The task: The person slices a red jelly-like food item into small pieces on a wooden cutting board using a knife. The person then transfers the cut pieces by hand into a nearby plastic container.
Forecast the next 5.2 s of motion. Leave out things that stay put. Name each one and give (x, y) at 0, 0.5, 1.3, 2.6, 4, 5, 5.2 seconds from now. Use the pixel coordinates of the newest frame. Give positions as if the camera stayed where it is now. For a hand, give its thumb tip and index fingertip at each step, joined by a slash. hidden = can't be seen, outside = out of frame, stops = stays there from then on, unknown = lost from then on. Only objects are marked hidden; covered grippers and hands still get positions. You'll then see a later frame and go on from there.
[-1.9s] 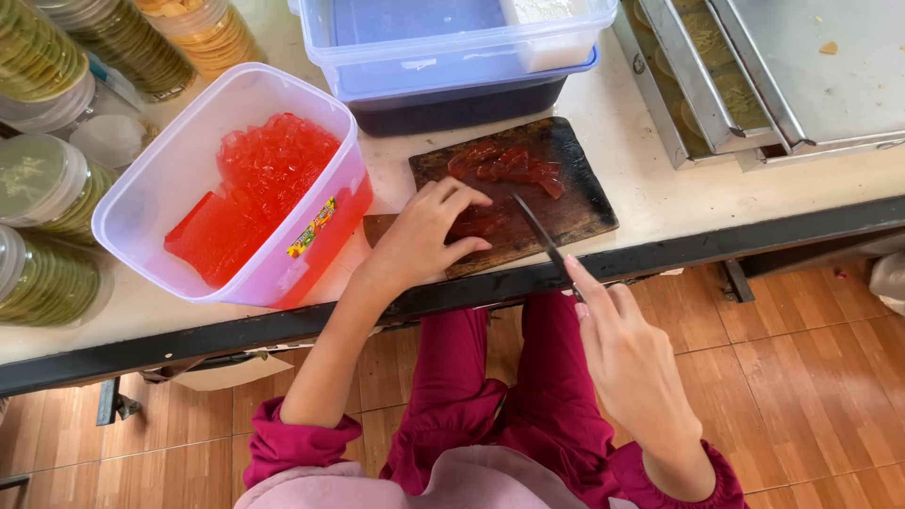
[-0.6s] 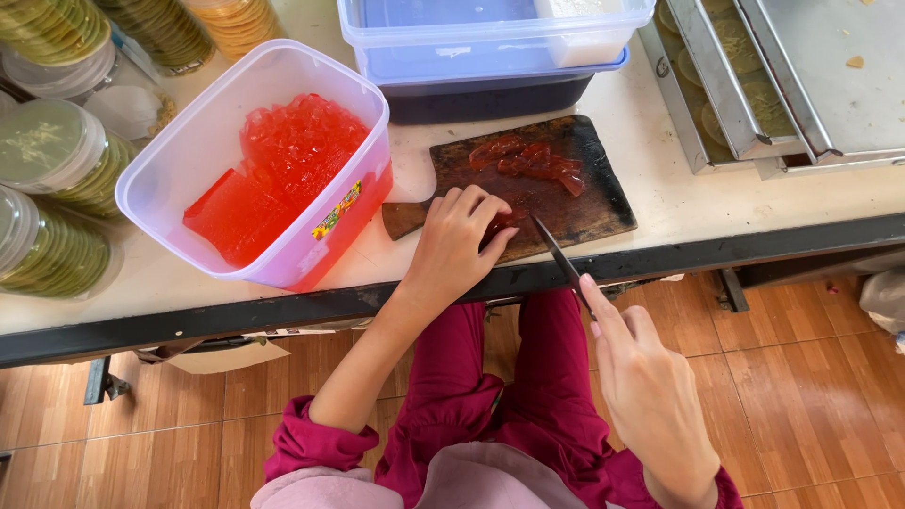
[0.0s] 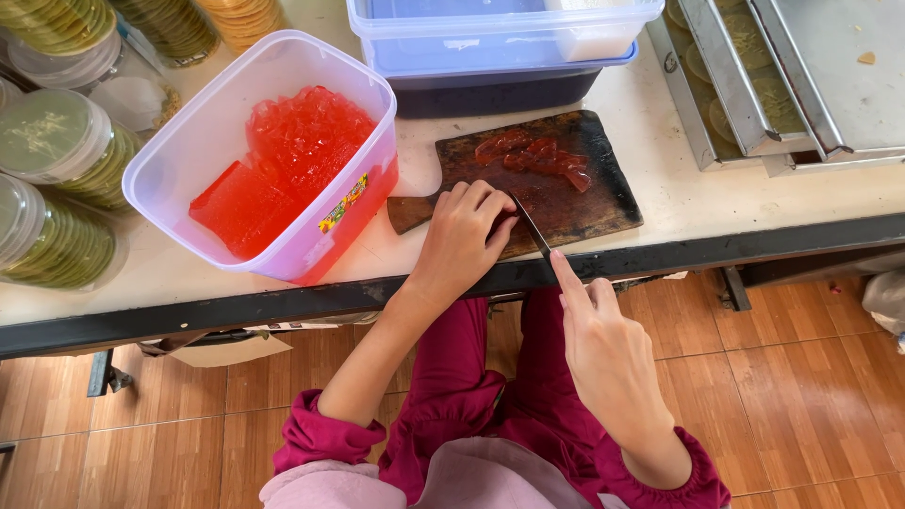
kitchen knife: (547, 254) (577, 276) (559, 288) (535, 269) (545, 284) (604, 265) (605, 259)
left hand: (509, 217)/(508, 213) (506, 227)/(500, 215) (501, 228)/(500, 213) (488, 232)/(486, 217) (478, 236)/(475, 226) (480, 230)/(489, 201) (462, 227)/(486, 198)
right hand: (568, 307)/(558, 255) (597, 331)/(588, 275) (580, 350)/(570, 291) (556, 325)/(544, 271) (567, 339)/(554, 283) (634, 293)/(621, 259) (639, 270)/(612, 252)

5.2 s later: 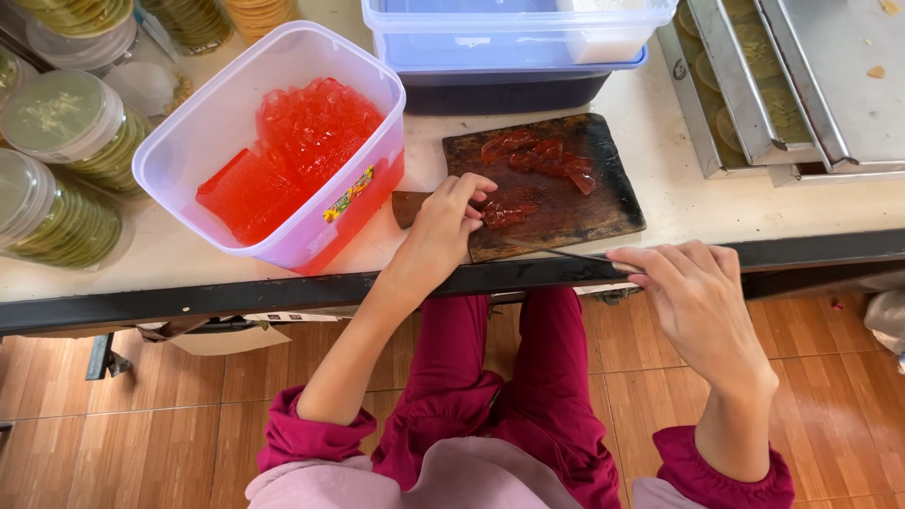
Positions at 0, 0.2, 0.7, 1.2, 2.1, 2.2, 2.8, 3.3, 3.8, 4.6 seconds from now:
kitchen knife: (608, 262) (581, 243) (601, 205) (598, 212) (583, 210) (591, 205) (620, 237) (601, 272) (579, 269) (578, 268)
red jelly strip: (506, 215) (506, 215) (524, 170) (522, 177) stops
red jelly strip: (508, 146) (508, 146) (508, 146) (519, 138) (519, 150) (546, 161) (523, 216) (538, 206) (528, 207) (526, 210)
left hand: (467, 224)/(492, 196) (469, 205)/(486, 181) (498, 140)/(521, 131) (506, 150)/(507, 133) (535, 147)/(540, 129) (561, 160)/(571, 144) (505, 217)/(509, 214) (535, 212)/(530, 200) stops
right hand: (642, 274)/(616, 255) (609, 256)/(595, 240) (625, 215)/(615, 198) (625, 225)/(613, 209) (602, 224)/(593, 205) (612, 216)/(604, 196) (636, 262)/(637, 239) (611, 315)/(609, 269) (593, 325)/(588, 278) (593, 324)/(586, 274)

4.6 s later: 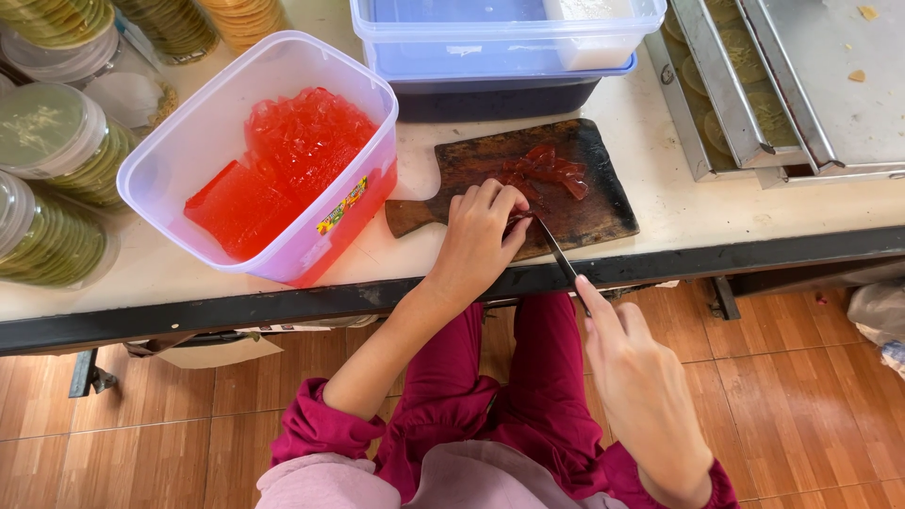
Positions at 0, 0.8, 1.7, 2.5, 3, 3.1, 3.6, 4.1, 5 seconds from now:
kitchen knife: (571, 276) (558, 261) (554, 264) (554, 275) (563, 297) (569, 293) (534, 262) (554, 281) (556, 290)
left hand: (522, 220)/(521, 213) (519, 223)/(519, 218) (510, 229)/(511, 219) (506, 232)/(507, 224) (507, 233)/(505, 218) (501, 236)/(500, 218) (496, 234)/(498, 225) (494, 239)/(494, 228) (488, 241)/(488, 229)
right hand: (587, 332)/(579, 281) (572, 313)/(565, 265) (572, 316)/(563, 268) (571, 324)/(562, 275) (583, 353)/(576, 297) (589, 347)/(579, 293) (551, 310)/(543, 263) (572, 335)/(564, 281) (577, 343)/(567, 287)

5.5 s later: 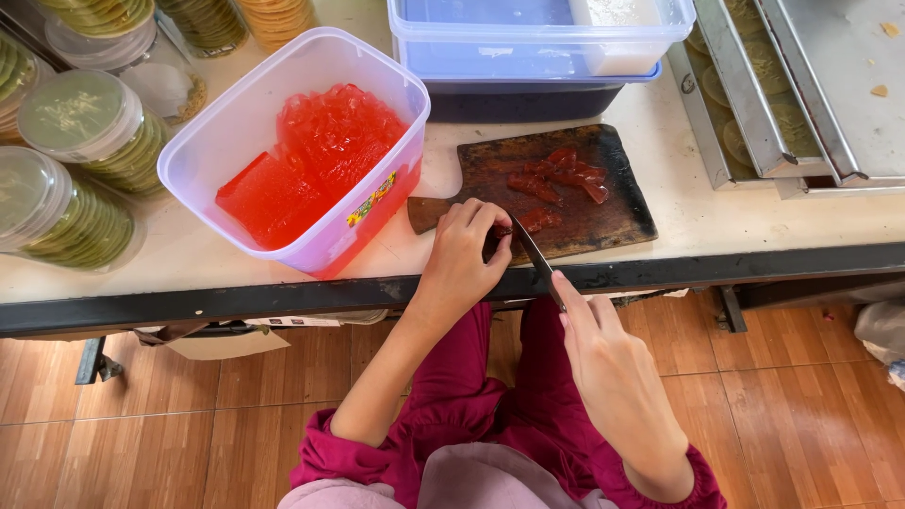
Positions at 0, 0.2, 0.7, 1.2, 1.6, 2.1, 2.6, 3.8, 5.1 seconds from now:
kitchen knife: (547, 274) (564, 299) (545, 279) (565, 296) (541, 279) (599, 286) (601, 227) (618, 202) (629, 245)
red jelly strip: (530, 222) (528, 224) (533, 222) (529, 223) (532, 221) (529, 222) (536, 210) (541, 189) hidden
red jelly strip: (559, 160) (559, 160) (559, 160) (559, 160) (559, 160) (559, 160) (559, 160) (567, 152) (547, 209)
left hand: (505, 238)/(508, 230) (506, 241)/(506, 228) (500, 242)/(503, 231) (499, 243)/(500, 231) (498, 242)/(499, 232) (500, 223)/(506, 220) (526, 175)/(530, 164) (561, 161)/(564, 144) (547, 216)/(553, 195)
right hand: (564, 325)/(555, 274) (584, 355)/(576, 301) (565, 329)/(554, 278) (588, 351)/(577, 293) (560, 327)/(549, 275) (628, 318)/(616, 275) (622, 232)/(614, 221) (639, 210)/(627, 193) (643, 262)/(642, 238)

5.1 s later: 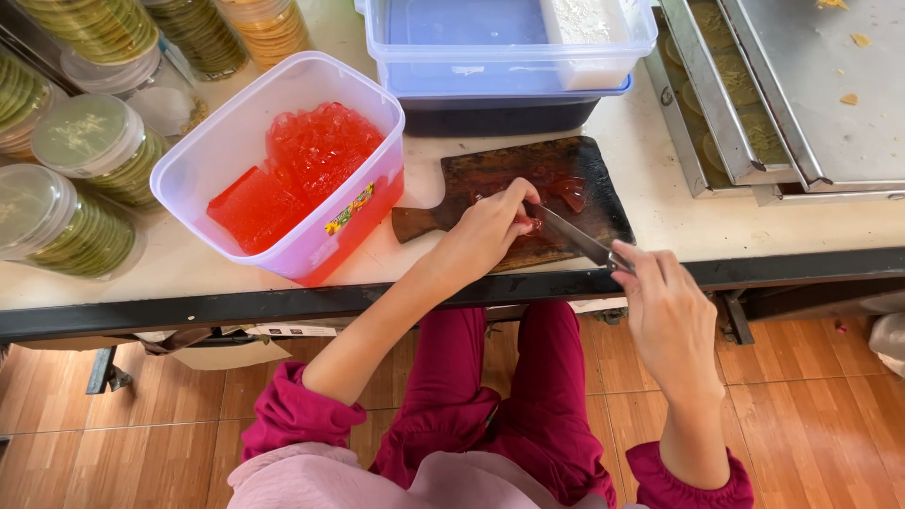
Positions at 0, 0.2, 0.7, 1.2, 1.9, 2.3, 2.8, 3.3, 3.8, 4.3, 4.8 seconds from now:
kitchen knife: (604, 254) (608, 269) (585, 293) (563, 279) (577, 290) (554, 272) (570, 297) (542, 268) (561, 287) (548, 288) (534, 272)
red jelly strip: (527, 221) (519, 224) (513, 226) (513, 225) (513, 228) (507, 226) stops
left hand: (527, 227)/(531, 207) (512, 232)/(518, 221) (500, 237)/(497, 219) (517, 230)/(517, 222) (509, 233)/(505, 224) (507, 232)/(509, 224) (500, 235)/(499, 226) (501, 234)/(502, 226) (495, 240)/(494, 229) stops
right hand: (617, 271)/(617, 247) (621, 293)/(624, 262) (596, 332)/(594, 294) (580, 328)/(573, 282) (595, 342)/(588, 292) (571, 321)/(562, 276) (591, 348)/(583, 298) (558, 314)/(551, 269) (578, 338)/(571, 286) (566, 336)/(559, 288) (553, 315)/(545, 269)

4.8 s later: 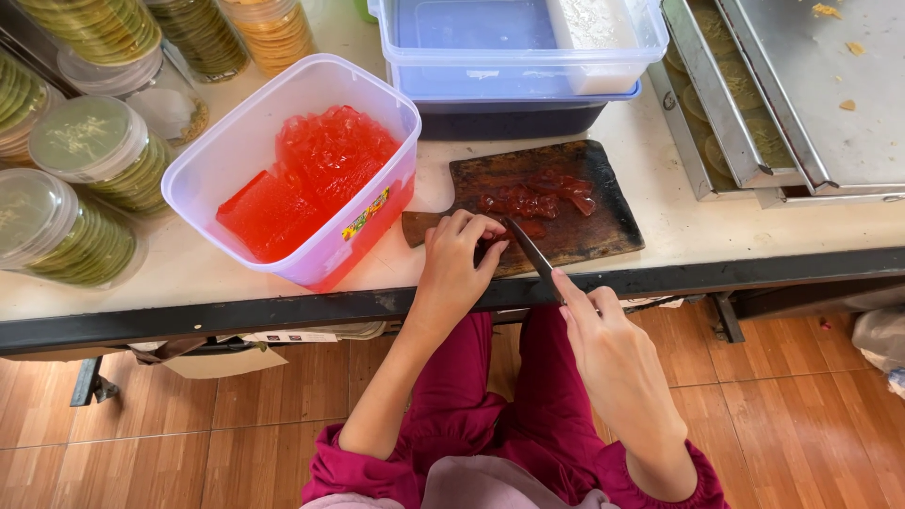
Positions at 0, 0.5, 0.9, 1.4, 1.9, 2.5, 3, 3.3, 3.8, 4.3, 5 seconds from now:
kitchen knife: (547, 274) (567, 291) (537, 276) (558, 293) (533, 284) (608, 270) (590, 225) (596, 222) (594, 224) (591, 219) (618, 252)
red jelly strip: (515, 230) (514, 234) (516, 230) (513, 233) (517, 231) (520, 232) (530, 214) (529, 209) (529, 209) (529, 209) hidden
red jelly strip: (550, 181) (550, 181) (550, 181) (550, 181) (550, 181) (550, 181) (562, 177) (563, 178) (567, 161) (547, 161) (525, 233)
left hand: (499, 244)/(503, 235) (497, 251)/(497, 237) (493, 249)/(497, 241) (486, 252)/(492, 235) (488, 252)/(491, 245) (502, 205)/(505, 200) (564, 199)/(565, 184) (562, 203)/(554, 191) (575, 167)/(570, 163) (563, 146)/(560, 146) (532, 234)/(526, 226)
right hand: (567, 317)/(558, 272) (588, 343)/(580, 288) (558, 322)/(548, 275) (580, 343)/(569, 290) (556, 335)/(544, 286) (634, 281)/(615, 262) (610, 229)/(603, 220) (617, 224)/(607, 216) (617, 226)/(605, 217) (611, 222)/(600, 211) (632, 269)/(630, 243)

